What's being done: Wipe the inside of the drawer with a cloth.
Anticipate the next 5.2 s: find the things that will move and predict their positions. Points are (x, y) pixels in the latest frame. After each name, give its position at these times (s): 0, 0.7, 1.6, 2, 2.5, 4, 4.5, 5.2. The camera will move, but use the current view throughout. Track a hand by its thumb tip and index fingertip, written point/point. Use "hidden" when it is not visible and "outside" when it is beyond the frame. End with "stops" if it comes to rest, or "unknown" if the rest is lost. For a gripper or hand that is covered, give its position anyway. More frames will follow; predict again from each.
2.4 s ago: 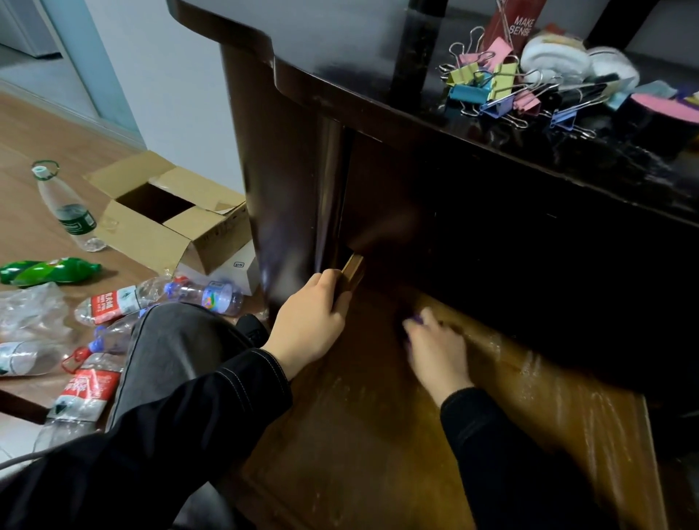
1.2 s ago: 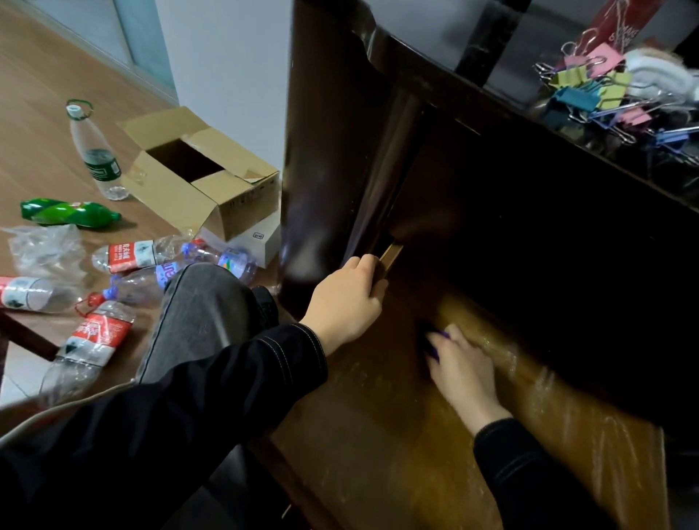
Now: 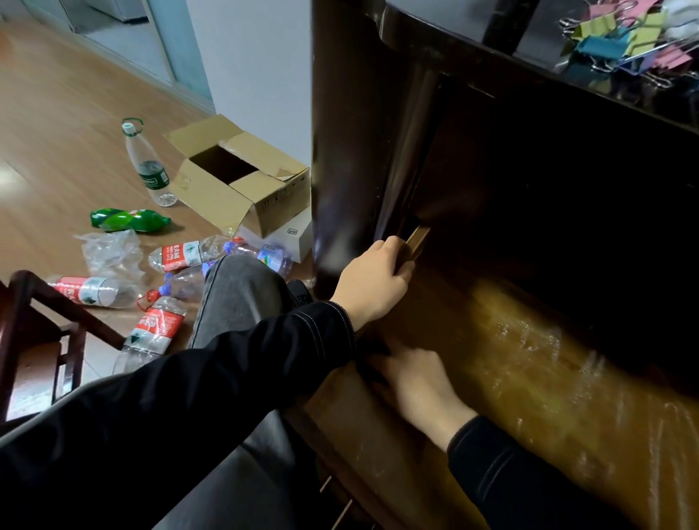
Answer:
small purple cloth: (375, 361) (364, 362) (345, 380) (329, 403) (339, 385) (337, 421) (324, 405) (347, 432)
right hand: (374, 362)/(354, 348) (367, 365)/(357, 353) (354, 386)/(342, 378) (334, 410)/(327, 386) (342, 390)/(340, 367) (349, 431)/(330, 422) (335, 414)/(319, 405) (370, 435)/(347, 432)

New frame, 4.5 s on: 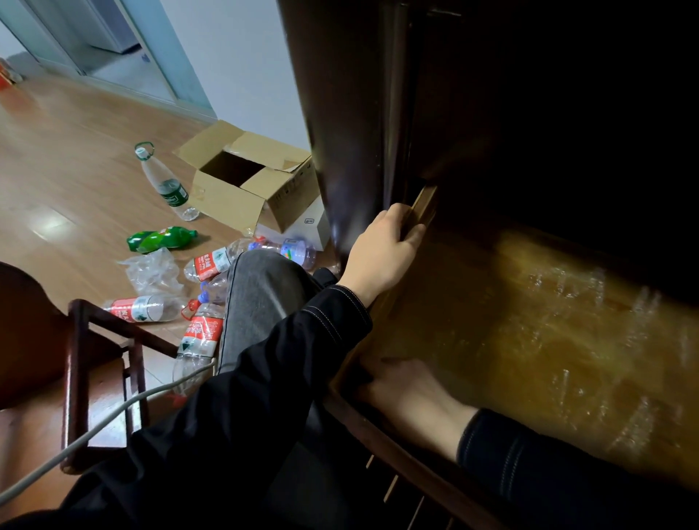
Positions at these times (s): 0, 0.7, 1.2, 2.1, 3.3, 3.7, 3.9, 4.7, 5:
small purple cloth: (356, 382) (383, 405) (412, 379) (430, 369) (476, 326) (449, 370) (424, 442) (429, 437) (485, 334)
left hand: (421, 224)/(411, 215) (421, 224)/(411, 214) (421, 224)/(411, 215) (421, 226)/(409, 215) (421, 225)/(409, 215) (421, 225)/(409, 212) (421, 224)/(410, 213) (420, 229)/(413, 199) (459, 277)/(469, 259)
right hand: (367, 390)/(352, 383) (406, 406)/(384, 406) (430, 397)/(404, 382) (443, 393)/(422, 375) (469, 331)/(461, 313) (440, 381)/(441, 367) (452, 451)/(435, 447) (455, 443)/(435, 440) (484, 344)/(474, 318)

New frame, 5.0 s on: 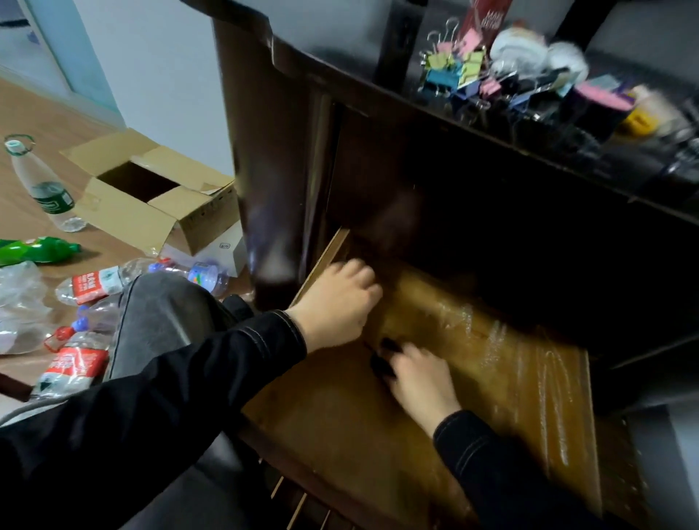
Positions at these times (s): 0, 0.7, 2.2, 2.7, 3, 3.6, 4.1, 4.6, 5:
small purple cloth: (384, 358) (411, 327) (414, 342) (415, 320) (421, 320) (422, 339) (425, 341) (441, 306) (438, 329)
left hand: (364, 308)/(373, 293) (359, 329)/(371, 310) stops
right hand: (383, 367)/(376, 345) (403, 337)/(401, 317) (404, 354)/(402, 332) (409, 328)/(412, 312) (415, 325)/(418, 313) (415, 345)/(416, 328) (418, 350)/(422, 332) (440, 306)/(446, 304) (432, 334)/(436, 325)

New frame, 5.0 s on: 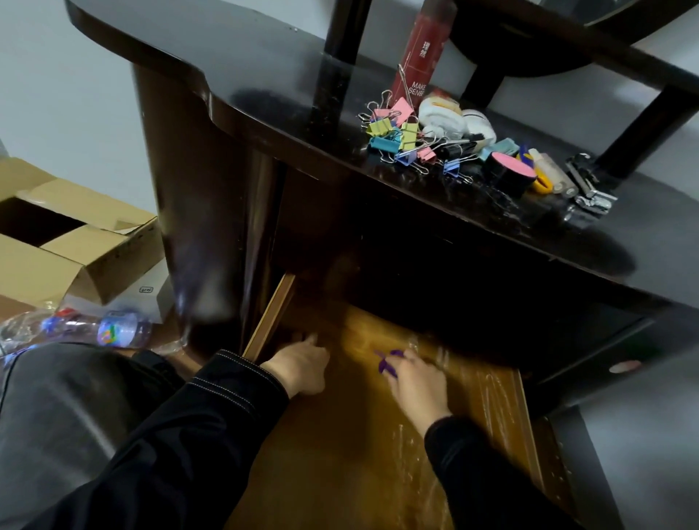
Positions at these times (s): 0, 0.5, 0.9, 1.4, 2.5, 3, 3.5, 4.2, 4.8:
small purple cloth: (390, 364) (375, 423) (384, 356) (377, 395) outside outside outside (394, 387) (393, 424)
right hand: (385, 370)/(387, 360) (373, 436)/(372, 413) (380, 360)/(388, 347) (367, 404)/(370, 389) (368, 519)/(345, 527) outside (334, 516)/(314, 523) (387, 395)/(387, 382) (388, 434)/(385, 418)

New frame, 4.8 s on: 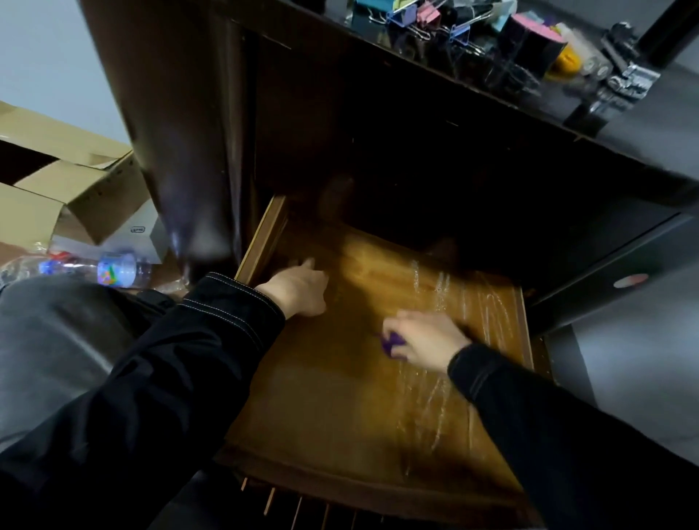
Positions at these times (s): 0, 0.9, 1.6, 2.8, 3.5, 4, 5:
small purple cloth: (392, 343) (407, 278) (411, 272) (395, 323) (401, 332) (422, 290) (405, 380)
left hand: (314, 300)/(321, 275) (314, 298)/(321, 276) (319, 299)/(324, 274) (312, 301)/(320, 283) (316, 301)/(322, 280) (313, 301)/(322, 279) (346, 345)/(364, 304)
right hand: (388, 353)/(385, 338) (406, 280)/(409, 275) (409, 270)/(417, 266) (389, 333)/(388, 315) (395, 335)/(404, 328) (423, 290)/(431, 290) (398, 383)/(402, 370)

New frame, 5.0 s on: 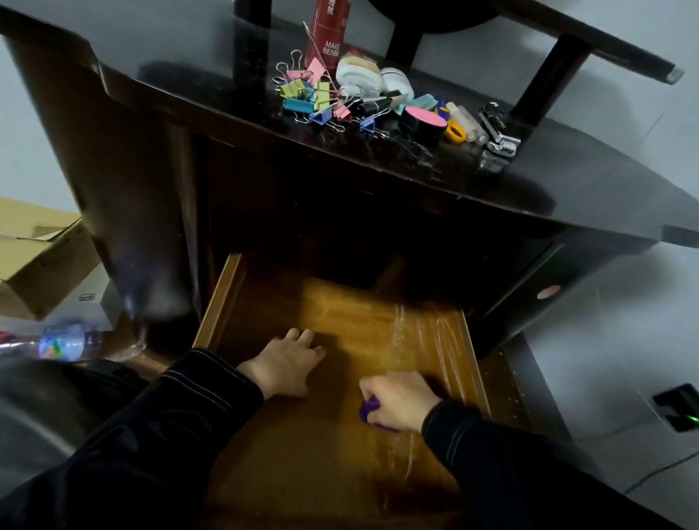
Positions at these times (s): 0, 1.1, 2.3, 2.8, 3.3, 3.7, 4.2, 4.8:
small purple cloth: (374, 412) (371, 422) (372, 500) (368, 501) (377, 499) (384, 364) (394, 370) (389, 382)
left hand: (313, 387)/(327, 343) (311, 384)/(328, 345) (309, 383)/(327, 345) (308, 381)/(328, 344) (309, 382)/(328, 344) (308, 378)/(328, 343) stops
right hand: (367, 417)/(369, 403) (373, 433)/(373, 417) (377, 476)/(371, 475) (372, 476)/(368, 480) (385, 476)/(378, 478) (384, 367)/(381, 356) (392, 375)/(391, 364) (387, 387)/(385, 373)

